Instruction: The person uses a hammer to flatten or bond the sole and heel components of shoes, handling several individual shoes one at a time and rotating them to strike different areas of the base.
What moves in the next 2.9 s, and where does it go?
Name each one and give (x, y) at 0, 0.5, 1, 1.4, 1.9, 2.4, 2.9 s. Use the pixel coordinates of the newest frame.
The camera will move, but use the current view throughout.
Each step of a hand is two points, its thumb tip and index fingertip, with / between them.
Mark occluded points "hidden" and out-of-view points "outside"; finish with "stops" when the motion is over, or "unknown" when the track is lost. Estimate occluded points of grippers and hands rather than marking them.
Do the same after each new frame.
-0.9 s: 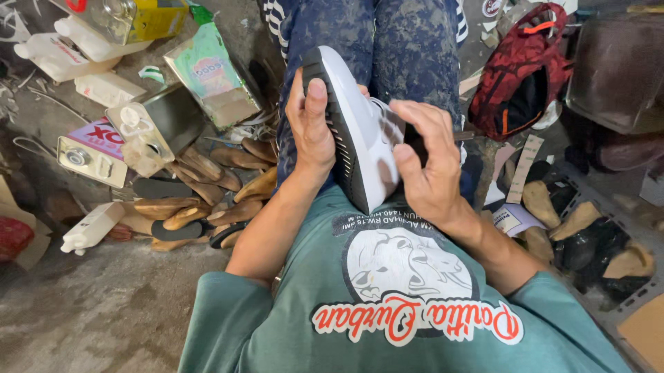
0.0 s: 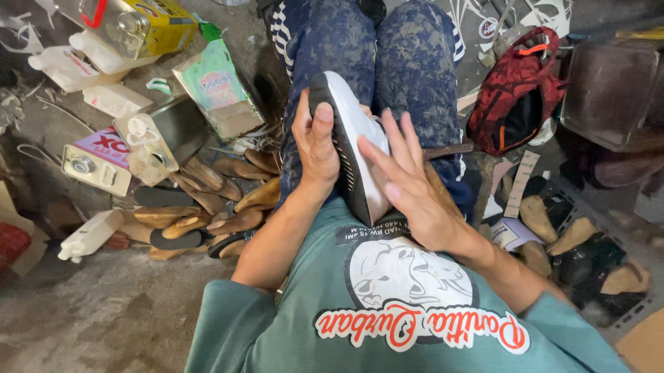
white and grey velcro sneaker: (355, 145) (366, 146) (381, 135) (379, 136) (313, 123) (381, 80) (370, 75)
left hand: (325, 111)/(337, 96) (320, 154)/(358, 132) (357, 149)/(374, 122) (349, 150)/(368, 127) (326, 159)/(291, 117) (363, 83)/(356, 53) (354, 76)/(359, 54)
right hand: (392, 189)/(366, 147) (518, 177)/(535, 137) (481, 203)/(478, 174) (477, 223)/(474, 188) (382, 262)/(397, 202) (469, 180)/(473, 139) (460, 110)/(456, 62)

